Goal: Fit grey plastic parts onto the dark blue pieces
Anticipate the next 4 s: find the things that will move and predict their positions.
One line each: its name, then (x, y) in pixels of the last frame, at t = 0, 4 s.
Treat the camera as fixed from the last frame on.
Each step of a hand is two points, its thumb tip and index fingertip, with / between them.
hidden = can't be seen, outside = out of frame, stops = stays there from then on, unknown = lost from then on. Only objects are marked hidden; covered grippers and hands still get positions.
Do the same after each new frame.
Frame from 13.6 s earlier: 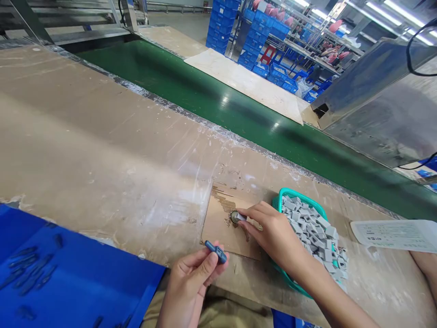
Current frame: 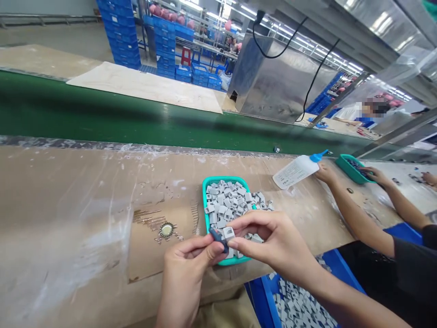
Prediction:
dark blue plastic piece: (219, 240) (238, 159)
grey plastic part: (229, 233) (240, 160)
right hand: (230, 247)/(227, 233) (220, 211)/(213, 204)

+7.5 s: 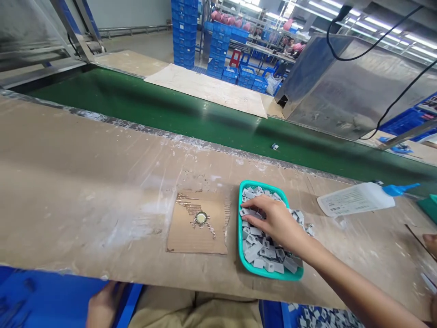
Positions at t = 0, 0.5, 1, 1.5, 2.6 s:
dark blue plastic piece: hidden (102, 303) (135, 293) (171, 257) (223, 232)
grey plastic part: (244, 211) (235, 204) (201, 221) (205, 222) (234, 232)
right hand: (246, 216)/(242, 208) (235, 207)/(231, 196) (202, 222)/(197, 220) (205, 222)/(206, 220) (232, 238)/(231, 227)

